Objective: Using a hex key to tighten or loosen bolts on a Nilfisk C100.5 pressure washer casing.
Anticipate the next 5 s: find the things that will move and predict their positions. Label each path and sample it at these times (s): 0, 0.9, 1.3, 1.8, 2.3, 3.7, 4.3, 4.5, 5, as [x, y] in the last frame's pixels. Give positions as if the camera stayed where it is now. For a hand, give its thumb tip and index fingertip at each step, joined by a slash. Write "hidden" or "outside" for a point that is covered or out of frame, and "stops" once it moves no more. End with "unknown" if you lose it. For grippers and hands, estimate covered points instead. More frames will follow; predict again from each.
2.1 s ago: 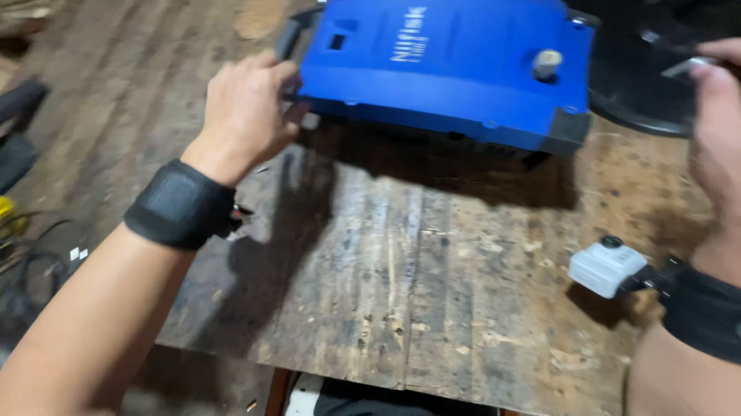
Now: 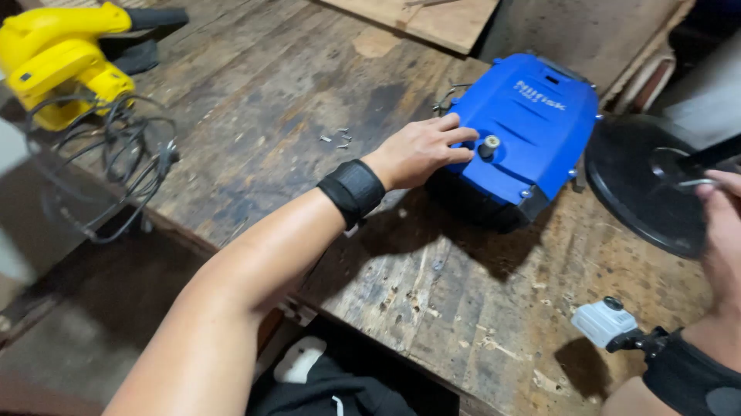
blue Nilfisk pressure washer: [518, 139] [532, 126] [539, 132] [505, 109] [503, 111] [504, 94] stops
silver L-shaped hex key: [697, 183] [661, 183] [651, 187] [652, 186] [621, 190] [494, 145] [507, 144] [512, 149] [515, 151]
left hand: [447, 162]/[472, 158] [453, 134]/[479, 137] [454, 115]/[474, 124] [415, 118]/[442, 111] [420, 134]/[443, 115] [486, 152]/[491, 142] stops
right hand: [714, 190]/[713, 178] [667, 186]/[671, 180] [662, 191]/[668, 183] [663, 191]/[668, 183] [627, 195]/[636, 182] [497, 146]/[503, 135] [519, 147]/[524, 137] [534, 160]/[537, 144] [534, 162]/[532, 150]

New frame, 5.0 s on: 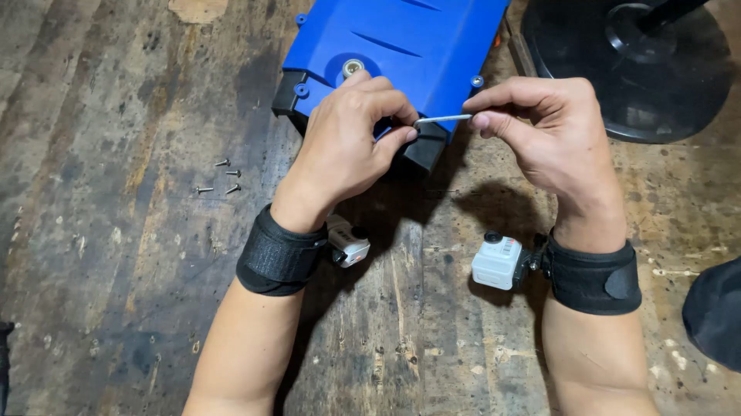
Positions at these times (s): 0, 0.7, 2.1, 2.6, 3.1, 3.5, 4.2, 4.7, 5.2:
silver L-shaped hex key: [443, 118] [444, 105] [416, 115] [397, 111] [397, 147] [425, 170] [437, 119] [446, 95] [445, 95]
left hand: [411, 132]/[405, 120] [417, 140]/[406, 127] [416, 136]/[408, 89] [389, 134]/[389, 94] [381, 147]/[399, 133] [413, 156]/[423, 138] [399, 143]/[418, 118] [393, 147]/[412, 115] [391, 147]/[413, 123]
right hand: [474, 122]/[466, 106] [454, 97]/[471, 75] [423, 154]/[421, 97] [454, 148]/[415, 113] [405, 196]/[413, 123] [417, 194]/[430, 136] [451, 121]/[463, 116] [412, 145]/[431, 112] [419, 137]/[431, 113]

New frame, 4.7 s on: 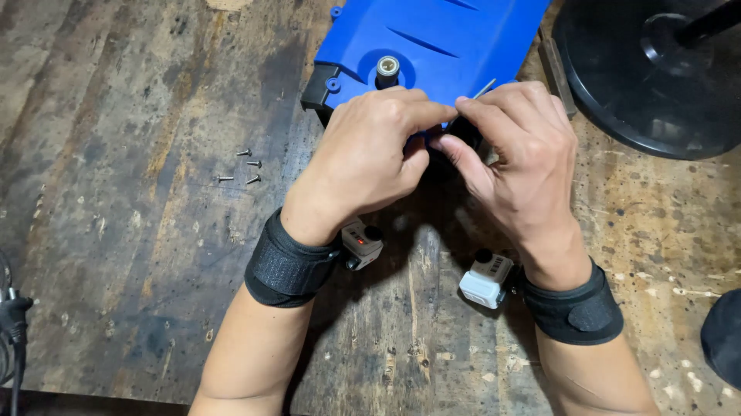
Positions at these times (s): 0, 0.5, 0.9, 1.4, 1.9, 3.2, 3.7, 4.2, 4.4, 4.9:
silver L-shaped hex key: [479, 92] [479, 92] [457, 91] [433, 122] [438, 115] [467, 113] [459, 106] [462, 101] [464, 96] [445, 97]
left hand: [420, 143]/[442, 111] [419, 143]/[443, 119] [405, 128]/[461, 64] [402, 113]/[424, 93] [409, 118]/[409, 120] [439, 134]/[435, 122] [444, 142]/[433, 130] [448, 138]/[429, 130] [448, 138]/[430, 131] [446, 138]/[436, 128]
right hand: [440, 142]/[463, 109] [448, 134]/[463, 110] [451, 133]/[456, 119] [456, 136]/[455, 123] [466, 129]/[458, 110] [485, 139]/[476, 104] [485, 107]/[467, 99] [478, 79]/[485, 74] [461, 104]/[480, 79] [462, 93]/[448, 95]

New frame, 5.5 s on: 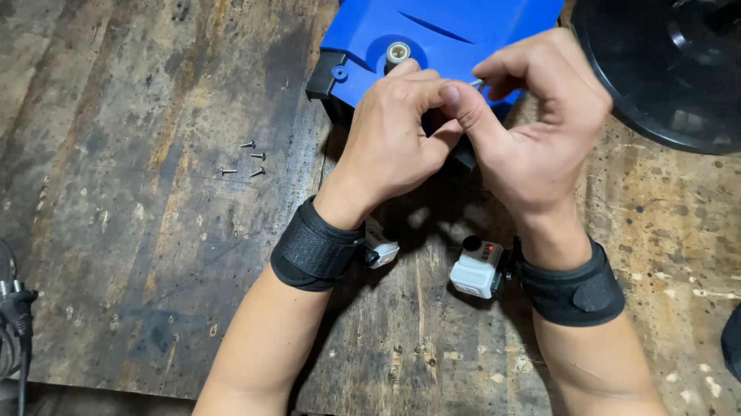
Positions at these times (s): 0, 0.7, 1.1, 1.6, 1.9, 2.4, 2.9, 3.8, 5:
silver L-shaped hex key: [476, 84] [483, 84] [466, 94] [485, 75] [497, 70] hidden hidden [470, 88] [475, 78]
left hand: [457, 124]/[457, 104] [462, 122]/[446, 118] [464, 126]/[446, 118] [465, 121]/[450, 113] [466, 120]/[442, 121] [466, 121]/[467, 99] [468, 115]/[460, 101] stops
right hand: [450, 83]/[479, 83] [469, 86]/[490, 92] [478, 74]/[465, 77] [455, 77]/[490, 53] [478, 65]/[508, 54] [470, 80]/[456, 95] [482, 95]/[484, 80] [486, 74]/[504, 40] [472, 82]/[480, 44]

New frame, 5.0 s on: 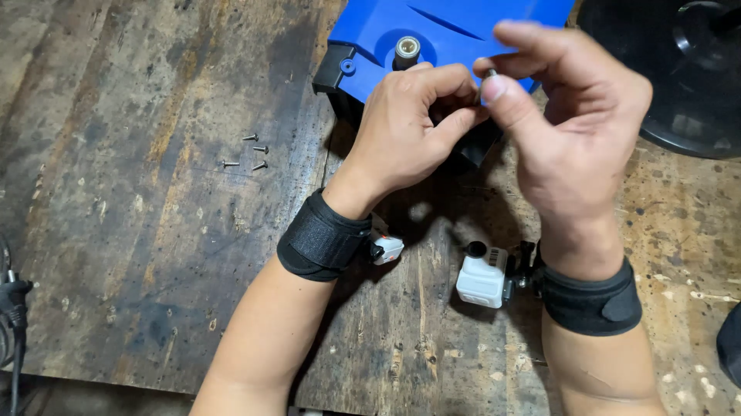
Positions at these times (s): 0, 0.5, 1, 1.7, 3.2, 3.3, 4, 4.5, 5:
silver L-shaped hex key: [489, 76] [488, 71] [467, 117] [449, 76] [476, 102] [484, 104] [469, 112] [476, 120] [478, 113]
left hand: [477, 110]/[466, 100] [482, 116]/[458, 105] [464, 112]/[458, 93] [482, 104]/[470, 94] [470, 114]/[460, 91] [466, 104]/[462, 88] [437, 93]/[436, 89] [443, 111]/[446, 98] [445, 112]/[448, 100]
right hand: [488, 80]/[497, 41] [492, 63]/[496, 54] [445, 103]/[444, 41] [485, 107]/[492, 85] [511, 109]/[518, 107] [516, 109]/[526, 112] [500, 133]/[486, 111] [507, 138]/[484, 119] [517, 132]/[502, 110]

